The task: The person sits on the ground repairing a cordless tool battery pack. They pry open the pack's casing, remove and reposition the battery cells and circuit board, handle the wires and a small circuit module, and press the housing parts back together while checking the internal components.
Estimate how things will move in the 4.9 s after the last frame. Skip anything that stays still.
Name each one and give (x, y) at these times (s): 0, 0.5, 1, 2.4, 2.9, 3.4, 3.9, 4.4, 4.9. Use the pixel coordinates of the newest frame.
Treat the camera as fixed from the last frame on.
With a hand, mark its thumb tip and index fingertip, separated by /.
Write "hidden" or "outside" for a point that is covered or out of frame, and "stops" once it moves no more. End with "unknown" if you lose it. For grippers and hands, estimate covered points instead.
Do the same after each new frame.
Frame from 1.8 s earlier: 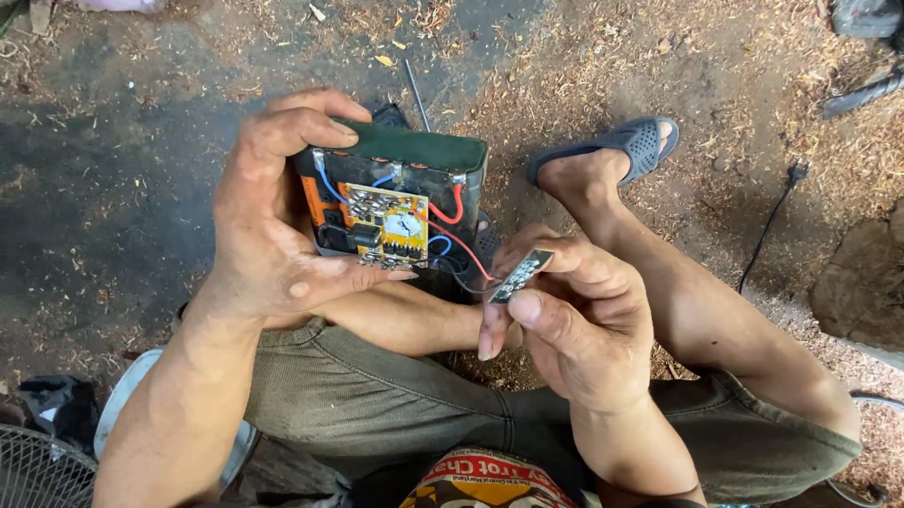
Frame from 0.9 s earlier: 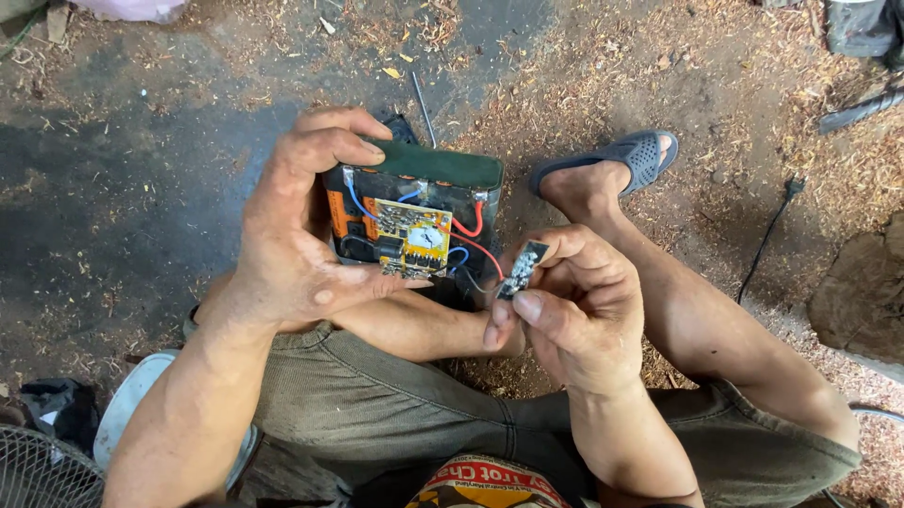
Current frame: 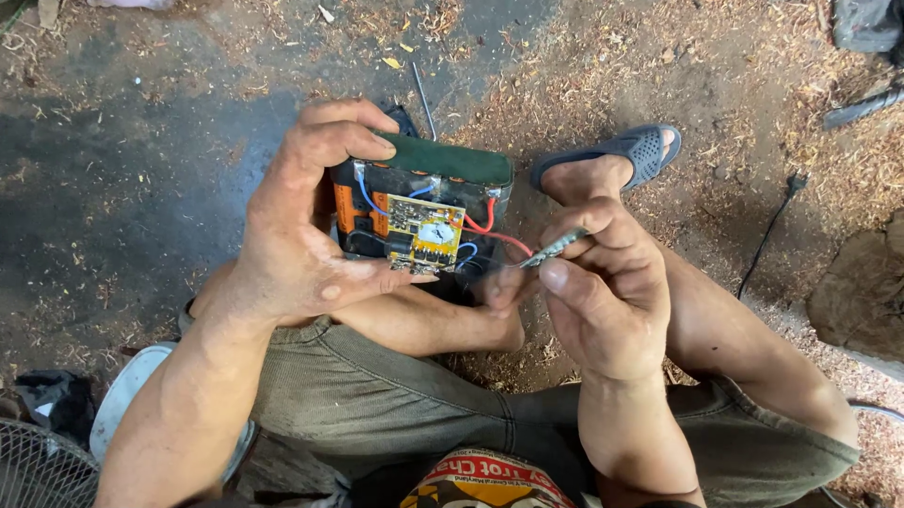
battery pack with orange cells and circuit board: (420, 214) (415, 214) (414, 215) (449, 238) (465, 255) (461, 267) (441, 288) (441, 267) (457, 269)
green insulating sheet: (438, 159) (431, 159) (430, 158) (461, 203) (477, 235) (484, 234) hidden hidden hidden
small circuit module: (552, 248) (547, 254) (538, 262) hidden hidden hidden hidden hidden hidden
left hand: (418, 275)/(376, 163) (415, 272)/(374, 164) (414, 272)/(371, 166) (432, 282)/(424, 218) (482, 337)/(446, 252) (456, 325)/(457, 232) (403, 352)/(434, 188) (460, 336)/(452, 218) (481, 329)/(514, 313)
right hand: (551, 274)/(556, 236) (548, 285)/(558, 210) (538, 294)/(542, 224) (516, 285)/(544, 218) (519, 279)/(537, 217) (520, 276)/(529, 230) (540, 281)/(531, 250) (512, 318)/(489, 210) (496, 319)/(472, 220)

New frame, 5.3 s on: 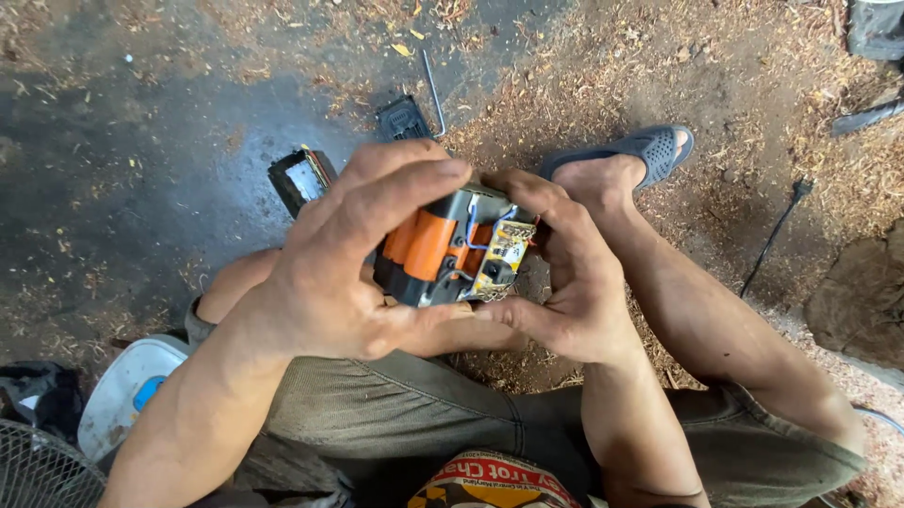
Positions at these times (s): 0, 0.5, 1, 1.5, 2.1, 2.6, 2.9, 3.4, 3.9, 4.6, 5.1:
battery pack with orange cells and circuit board: (455, 247) (465, 261) (478, 243) (474, 240) (472, 242) (462, 241) (464, 225) (480, 231) (485, 228) (509, 219) (515, 250)
green insulating sheet: hidden hidden (493, 195) (491, 190) (499, 185) (485, 179) hidden hidden hidden (519, 167) (514, 228)
left hand: (477, 317)/(457, 186) (442, 331)/(439, 182) (473, 311)/(461, 211) (482, 323)/(434, 210) (455, 304)/(439, 197) (458, 299)/(434, 180) (476, 290)/(433, 145) (453, 298)/(439, 144) (465, 294)/(444, 166) (456, 291)/(455, 223) (477, 294)/(444, 272)
right hand: (490, 328)/(519, 200) (488, 326)/(573, 208) (494, 304)/(555, 249) (503, 317)/(570, 244) (512, 328)/(582, 233) (517, 318)/(579, 228) (531, 299)/(558, 213) (576, 302)/(574, 209) (577, 275)/(584, 198) (586, 251)/(564, 198) (569, 295)/(577, 190)

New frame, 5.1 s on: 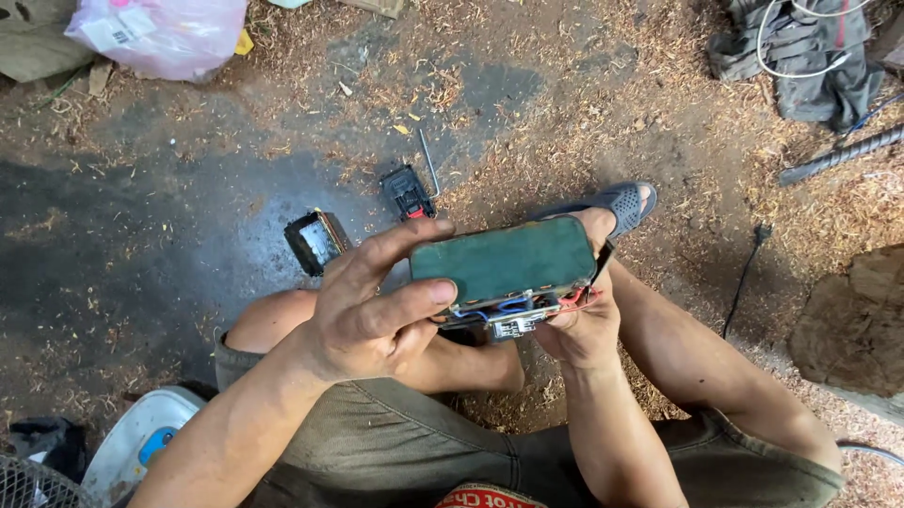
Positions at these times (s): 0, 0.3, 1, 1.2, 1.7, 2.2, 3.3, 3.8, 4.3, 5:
battery pack with orange cells and circuit board: (504, 278) (506, 280) (491, 267) (500, 226) (463, 231) (444, 232) (437, 233) (422, 259) (392, 252) (367, 290)
green insulating sheet: (503, 260) (504, 265) (511, 232) (535, 199) (502, 208) hidden (495, 220) (473, 255) (415, 269) (429, 311)
left hand: (473, 316)/(446, 287) (494, 339)/(442, 280) (415, 275)/(390, 185) (429, 270)/(418, 156) (455, 292)/(419, 167) (452, 301)/(408, 174) (434, 306)/(397, 179) (410, 319)/(386, 182) (311, 250)/(386, 166) (375, 347)/(362, 215)
right hand: (553, 319)/(556, 232) (553, 326)/(558, 232) (503, 334)/(519, 235) (492, 308)/(528, 230) (461, 335)/(521, 237) (517, 306)/(528, 260) (503, 322)/(508, 269) (473, 341)/(506, 308) (426, 340)/(461, 274) (443, 317)/(457, 289)

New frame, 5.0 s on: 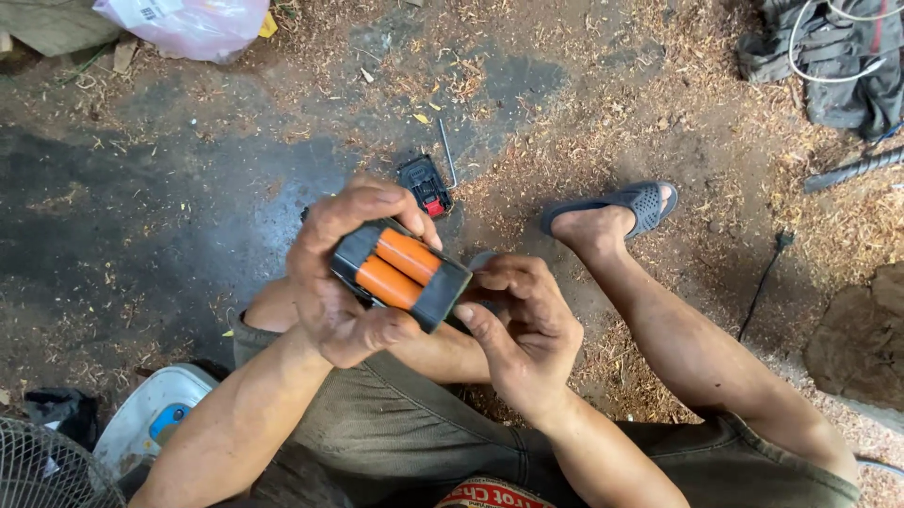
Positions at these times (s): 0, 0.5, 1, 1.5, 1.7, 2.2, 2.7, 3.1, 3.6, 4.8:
battery pack with orange cells and circuit board: (400, 275) (441, 288) (436, 286) (439, 288) (438, 284) (439, 276) (432, 254) (420, 253) (437, 266) (352, 233)
green insulating sheet: (460, 299) hidden hidden hidden hidden (488, 310) (493, 321) (496, 331) (505, 336) (543, 321)
left hand: (407, 333)/(396, 201) (475, 344)/(440, 268) (480, 347)/(448, 295) (475, 350)/(442, 292) (475, 345)/(444, 289) (446, 333)/(436, 217) (409, 264)/(436, 180) (382, 251)/(416, 150) (429, 299)/(445, 171) (250, 204)/(326, 136)
right hand: (465, 310)/(481, 282) (501, 327)/(490, 303) (495, 329)/(479, 312) (492, 331)/(478, 318) (493, 324)/(481, 311) (504, 327)/(497, 326) (541, 339)/(526, 330) (540, 363)/(528, 349) (569, 363)/(538, 320) (580, 329)/(587, 281)

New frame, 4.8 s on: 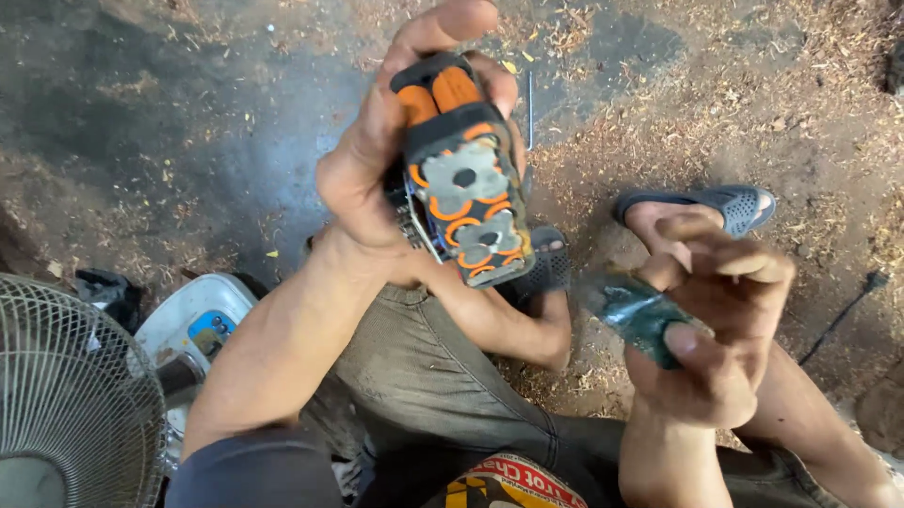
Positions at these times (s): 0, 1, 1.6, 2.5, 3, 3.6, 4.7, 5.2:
battery pack with orange cells and circuit board: (459, 172) (472, 150) (450, 179) (449, 203) (454, 195) (456, 193) (517, 192) (557, 259)
green insulating sheet: (638, 316) (501, 315) (550, 316) (534, 332) (530, 333) hidden (593, 359) (572, 335)
left hand: (364, 112)/(453, 51) (419, 135)/(436, 66) (357, 155)/(431, 50) (365, 215)/(466, 43) (383, 209)/(461, 48) (384, 199)/(459, 37) (515, 132)/(542, 82) (588, 198)/(615, 159)
right hand: (687, 336)/(703, 283) (493, 345)/(505, 347) (553, 342)/(566, 350) (531, 362)/(546, 375) (523, 352)/(538, 366) (522, 365)/(535, 375) (657, 330)/(667, 314) (658, 313)/(637, 293)

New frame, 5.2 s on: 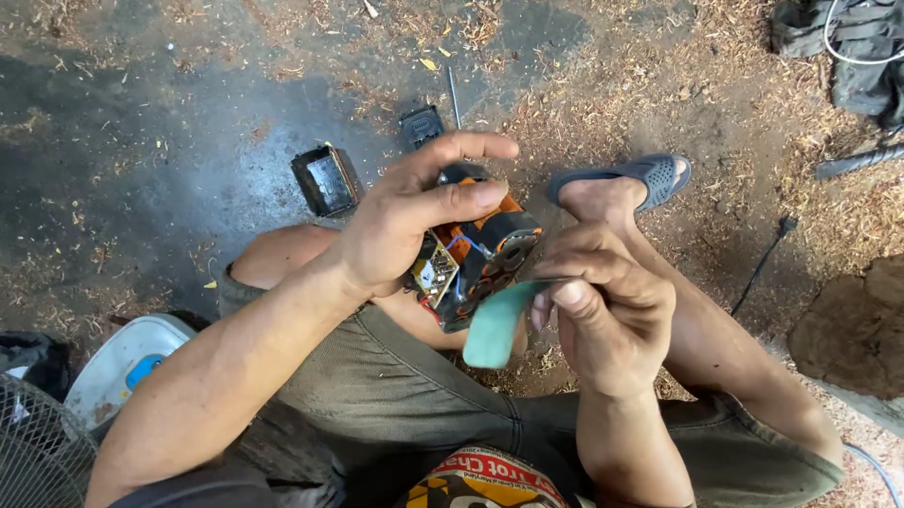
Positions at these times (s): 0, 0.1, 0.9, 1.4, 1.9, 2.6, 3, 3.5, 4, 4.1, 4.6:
battery pack with orange cells and circuit board: (473, 251) (478, 256) (480, 259) (456, 288) (494, 354) (503, 294) (507, 299) (433, 388) (376, 456) (366, 467) (366, 467)
green insulating sheet: (497, 322) (489, 320) (502, 312) (623, 334) (592, 305) (544, 202) (549, 191) (550, 210) (530, 221) (522, 225) (437, 284)
left hand: (489, 189)/(513, 149) (494, 192)/(519, 155) (503, 200)/(527, 171) (462, 221)/(520, 240) (554, 313)/(555, 327) (523, 229)/(529, 256) (527, 232)/(529, 253) (428, 477)/(413, 412) (457, 420)/(445, 366) (464, 400)/(452, 346) (427, 326)/(427, 296)
right hand: (570, 288)/(551, 272) (556, 292)/(543, 277) (540, 275)/(549, 262) (673, 309)/(647, 308) (587, 279)/(590, 288) (608, 233)/(591, 235) (541, 246)/(566, 223) (574, 237)/(567, 229) (530, 267)/(531, 244) (524, 265)/(522, 257) (467, 303)/(465, 314)

